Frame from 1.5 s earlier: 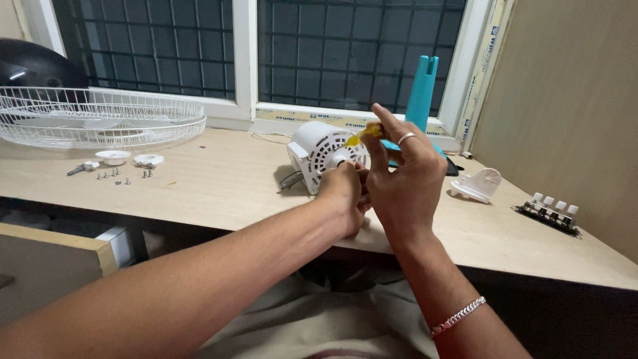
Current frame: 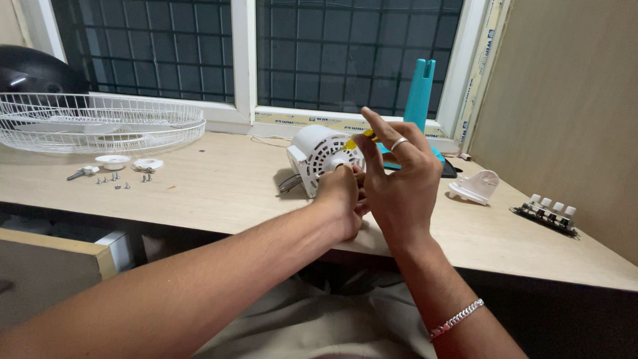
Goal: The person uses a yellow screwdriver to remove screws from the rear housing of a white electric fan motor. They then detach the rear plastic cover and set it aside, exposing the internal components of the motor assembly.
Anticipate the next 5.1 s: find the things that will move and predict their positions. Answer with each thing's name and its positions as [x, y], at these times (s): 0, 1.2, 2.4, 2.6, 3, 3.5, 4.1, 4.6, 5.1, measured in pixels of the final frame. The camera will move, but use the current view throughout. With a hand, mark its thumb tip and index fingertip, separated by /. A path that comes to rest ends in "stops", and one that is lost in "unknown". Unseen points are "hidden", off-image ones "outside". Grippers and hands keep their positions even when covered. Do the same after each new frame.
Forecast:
yellow screwdriver: [359, 140] [359, 139] [356, 139] [357, 140] [360, 136] [360, 135] [385, 138] [403, 177] [396, 198]
left hand: [352, 172]/[360, 171] [356, 172]/[361, 169] [356, 173]/[360, 170] [355, 174]/[360, 171] [354, 172]/[362, 170] [356, 174]/[361, 171] [350, 168]/[362, 173] [352, 169]/[369, 175] [406, 184]/[398, 205]
right hand: [360, 138]/[363, 108] [363, 137]/[360, 114] [368, 139]/[361, 110] [358, 141]/[359, 117] [352, 143]/[357, 114] [359, 143]/[359, 112] [396, 129]/[401, 124] [411, 170]/[418, 166] [394, 202]/[404, 188]

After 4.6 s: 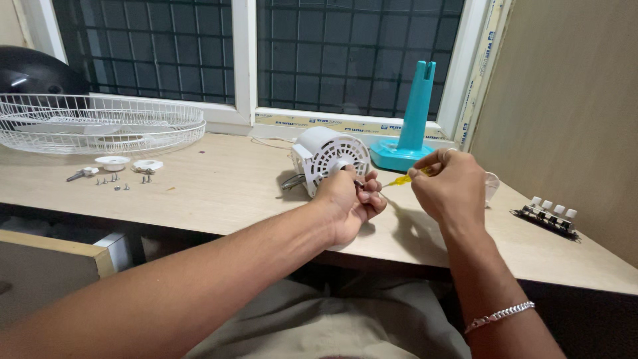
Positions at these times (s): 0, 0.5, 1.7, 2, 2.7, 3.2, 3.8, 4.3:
yellow screwdriver: [405, 179] [397, 200] hidden hidden [397, 208] stops
left hand: [353, 171]/[370, 177] [407, 186]/[400, 207] [321, 152]/[326, 138] [326, 150]/[331, 137] [313, 156]/[326, 135] [339, 151]/[342, 158] [307, 157]/[309, 146] [134, 163]/[119, 142]
right hand: [413, 172]/[419, 168] [395, 204]/[405, 190] [338, 158]/[346, 156] [336, 160]/[347, 162] [331, 178]/[335, 172] [338, 163]/[342, 160] [317, 183]/[322, 178] [309, 202]/[318, 196]

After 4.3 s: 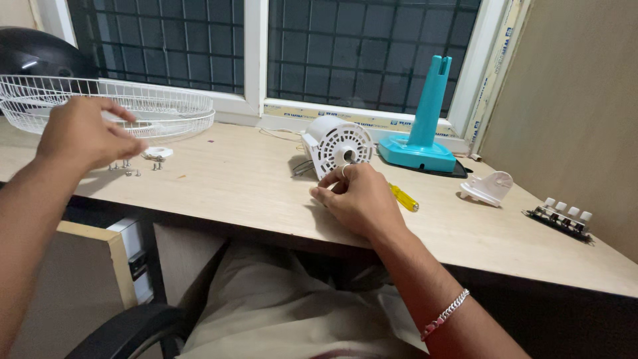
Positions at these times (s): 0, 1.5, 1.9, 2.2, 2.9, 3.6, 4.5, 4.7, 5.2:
white fan motor: [337, 147] [337, 147] [337, 147] [337, 147] [328, 147] [331, 145] [350, 142] [348, 130] [323, 135]
left hand: [141, 150]/[126, 129] [146, 137]/[143, 119] [254, 130]/[251, 123] [311, 116]/[297, 117] [289, 116]/[296, 135] [326, 148]/[319, 109] [341, 168]/[336, 118] [338, 142]/[328, 108] [306, 100]/[293, 113]
right hand: [315, 194]/[324, 189] [315, 196]/[322, 194] [319, 186]/[327, 190] [353, 148]/[362, 158] [339, 158]/[358, 141] [359, 146]/[374, 133] [385, 130]/[378, 148] [392, 108]/[383, 128] [365, 127]/[379, 140]

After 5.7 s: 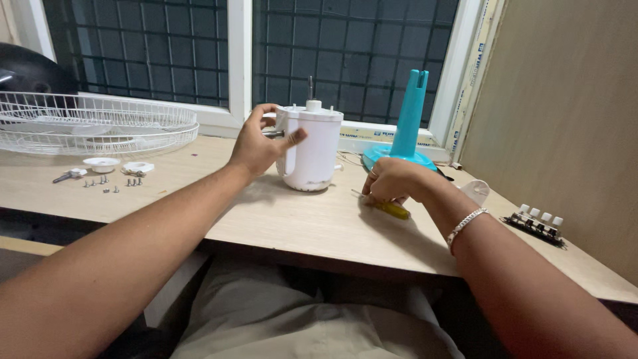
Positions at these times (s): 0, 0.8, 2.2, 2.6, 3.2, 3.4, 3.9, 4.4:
yellow screwdriver: [389, 207] [323, 122] [326, 136] [329, 131] [331, 116] [332, 124] [362, 142] [370, 167]
white fan motor: [310, 149] [307, 146] [308, 146] [310, 149] [318, 153] [318, 153] [338, 161] [342, 175]
left hand: [304, 135]/[276, 109] [310, 145]/[291, 129] [314, 140]/[287, 127] [321, 145]/[291, 130] [325, 152]/[301, 132] [324, 150]/[301, 133] [346, 157]/[316, 135] [357, 174]/[323, 154]
right hand: [369, 198]/[363, 197] [320, 134]/[322, 128] [317, 138]/[328, 134] [324, 139]/[329, 129] [335, 122]/[337, 114] [333, 129]/[337, 121] [361, 149]/[364, 138] [360, 180]/[366, 180]

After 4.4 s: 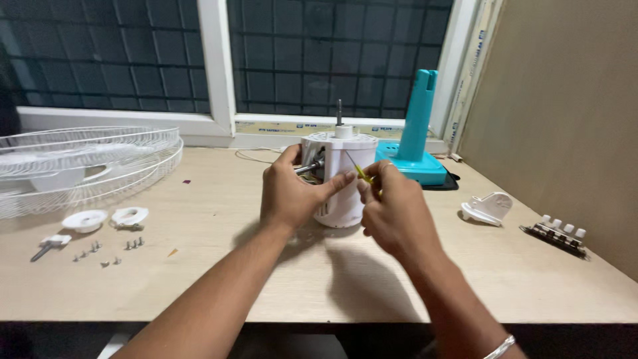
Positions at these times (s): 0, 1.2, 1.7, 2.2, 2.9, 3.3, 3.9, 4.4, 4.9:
yellow screwdriver: [363, 175] [342, 212] [396, 184] [379, 190] [362, 165] [348, 148] [339, 162] [336, 152] [338, 153]
white fan motor: [339, 179] [334, 189] [374, 184] [352, 192] [336, 167] [326, 154] [316, 159] [318, 163] [317, 165]
left hand: [355, 178]/[320, 158] [329, 205]/[314, 166] [376, 197]/[350, 155] [357, 203]/[330, 168] [338, 179]/[316, 146] [325, 161]/[306, 134] [314, 162]/[299, 148] [318, 166]/[301, 146] [317, 168]/[299, 145]
right hand: [358, 184]/[364, 184] [332, 216]/[347, 203] [383, 191]/[394, 184] [371, 199]/[379, 186] [349, 170]/[360, 163] [339, 157]/[346, 154] [330, 164]/[333, 169] [329, 157]/[331, 161] [332, 160]/[335, 161]

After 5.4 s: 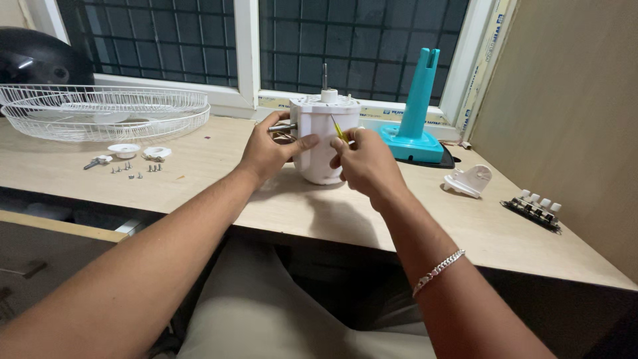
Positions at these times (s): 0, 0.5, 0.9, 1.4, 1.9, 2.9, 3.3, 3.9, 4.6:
yellow screwdriver: [340, 134] [343, 137] [346, 136] [348, 137] [351, 132] [377, 129] [396, 112] [371, 136] [355, 139]
left hand: [317, 141]/[300, 119] [320, 157]/[305, 142] [313, 150]/[305, 139] [313, 153]/[304, 141] [315, 154]/[300, 139] [314, 150]/[301, 139] [303, 145]/[290, 130] [308, 144]/[286, 121] [321, 154]/[293, 124]
right hand: [333, 139]/[334, 146] [341, 147]/[337, 156] [343, 147]/[335, 155] [343, 142]/[349, 139] [346, 138]/[355, 136] [368, 124]/[371, 125] [378, 114]/[389, 118] [357, 134]/[352, 144] [344, 139]/[339, 152]

